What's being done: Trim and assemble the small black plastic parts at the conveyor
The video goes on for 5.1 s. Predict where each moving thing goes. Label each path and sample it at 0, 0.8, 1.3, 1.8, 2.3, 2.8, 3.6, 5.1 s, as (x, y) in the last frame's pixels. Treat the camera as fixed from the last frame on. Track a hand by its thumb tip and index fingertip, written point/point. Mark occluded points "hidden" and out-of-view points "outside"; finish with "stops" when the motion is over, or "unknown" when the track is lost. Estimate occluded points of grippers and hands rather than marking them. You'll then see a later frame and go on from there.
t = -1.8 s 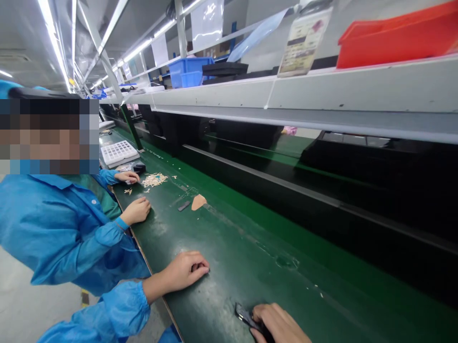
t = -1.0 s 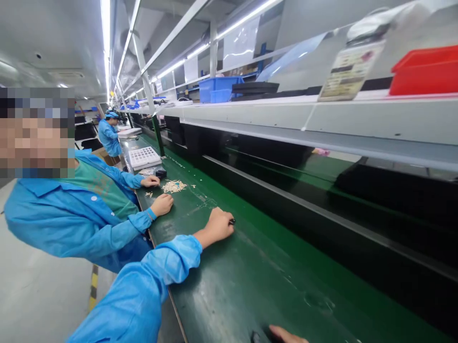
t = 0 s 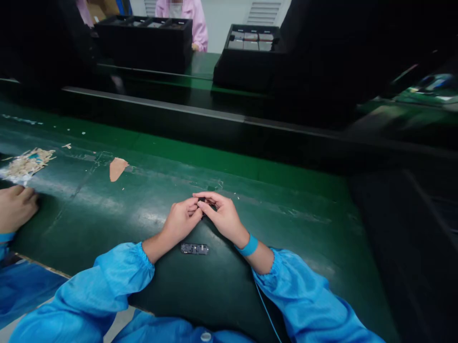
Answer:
small flat black part: (202, 201) (203, 204) (204, 202) (203, 203) (203, 204) (203, 204) (203, 207) (197, 234)
left hand: (205, 210)/(206, 208) (203, 210)/(206, 215) (206, 208)/(208, 208) (206, 209)/(206, 210) (206, 210)/(206, 212) (209, 209)/(210, 207) (204, 210)/(204, 207) (157, 249)/(159, 231)
right hand: (199, 203)/(195, 197) (203, 204)/(194, 198) (203, 202)/(198, 195) (201, 203)/(198, 196) (202, 204)/(197, 197) (205, 201)/(199, 197) (202, 207)/(204, 199) (204, 232)/(205, 229)

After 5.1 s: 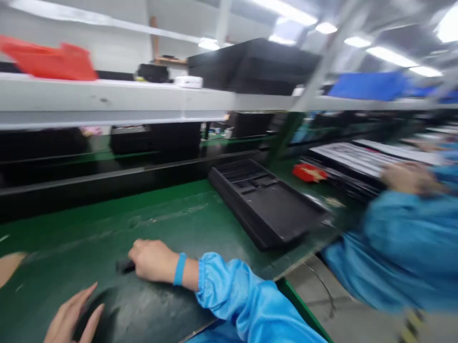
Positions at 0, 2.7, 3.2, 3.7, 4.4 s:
oblong black piece with metal fittings: (134, 286) (134, 286) (134, 286) (134, 286) (104, 284)
small flat black part: hidden hidden hidden (59, 239) (34, 266)

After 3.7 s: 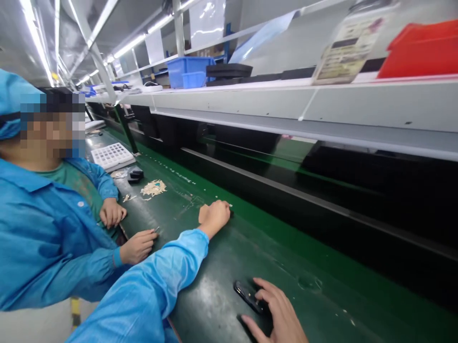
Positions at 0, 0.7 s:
small flat black part: (230, 209) (220, 222)
left hand: (231, 211)/(227, 204) (236, 249)/(235, 236)
right hand: (246, 310)/(256, 296) (248, 293)/(249, 295)

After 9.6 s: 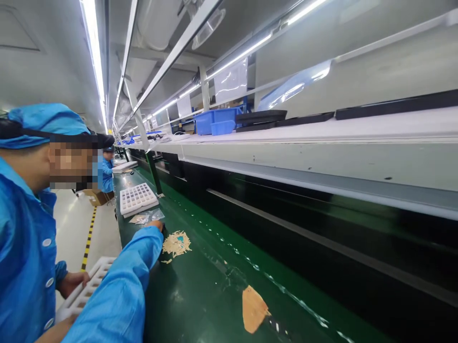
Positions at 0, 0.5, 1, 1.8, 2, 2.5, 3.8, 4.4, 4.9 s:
small flat black part: (277, 328) (277, 328) (277, 328) (277, 328) (277, 328) (277, 328) (277, 328) (277, 328) outside
stack of black plastic parts: hidden (160, 240) (155, 262) (214, 273) (209, 272) stops

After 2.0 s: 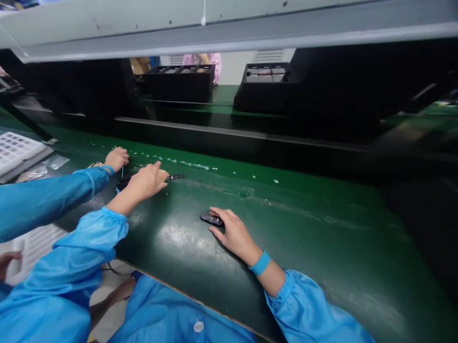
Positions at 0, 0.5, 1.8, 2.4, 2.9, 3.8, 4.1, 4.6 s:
oblong black piece with metal fittings: (213, 220) (207, 222) (208, 213) (209, 226) (197, 229) stops
small flat black part: (176, 177) (176, 177) (176, 177) (176, 177) (184, 178) (203, 183) stops
left hand: (163, 182)/(158, 162) (204, 228)/(207, 219) (196, 216)/(198, 197) (187, 208)/(196, 197) (185, 180)/(182, 179) (207, 190)/(209, 192) stops
right hand: (213, 227)/(210, 209) (210, 227)/(205, 212) (212, 219)/(215, 216) (209, 230)/(206, 225) (205, 206)/(206, 203) (204, 184)/(203, 180) stops

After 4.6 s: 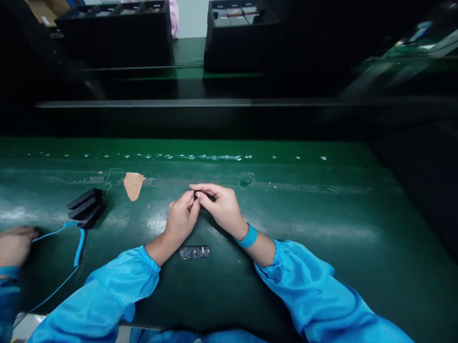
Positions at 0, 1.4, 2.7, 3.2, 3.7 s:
left hand: (198, 200)/(201, 202) (200, 203)/(199, 198) (128, 129)/(123, 125) unknown
right hand: (198, 195)/(190, 189) (198, 205)/(199, 197) (213, 226)/(210, 224) (201, 221)/(207, 214) (213, 186)/(215, 182)

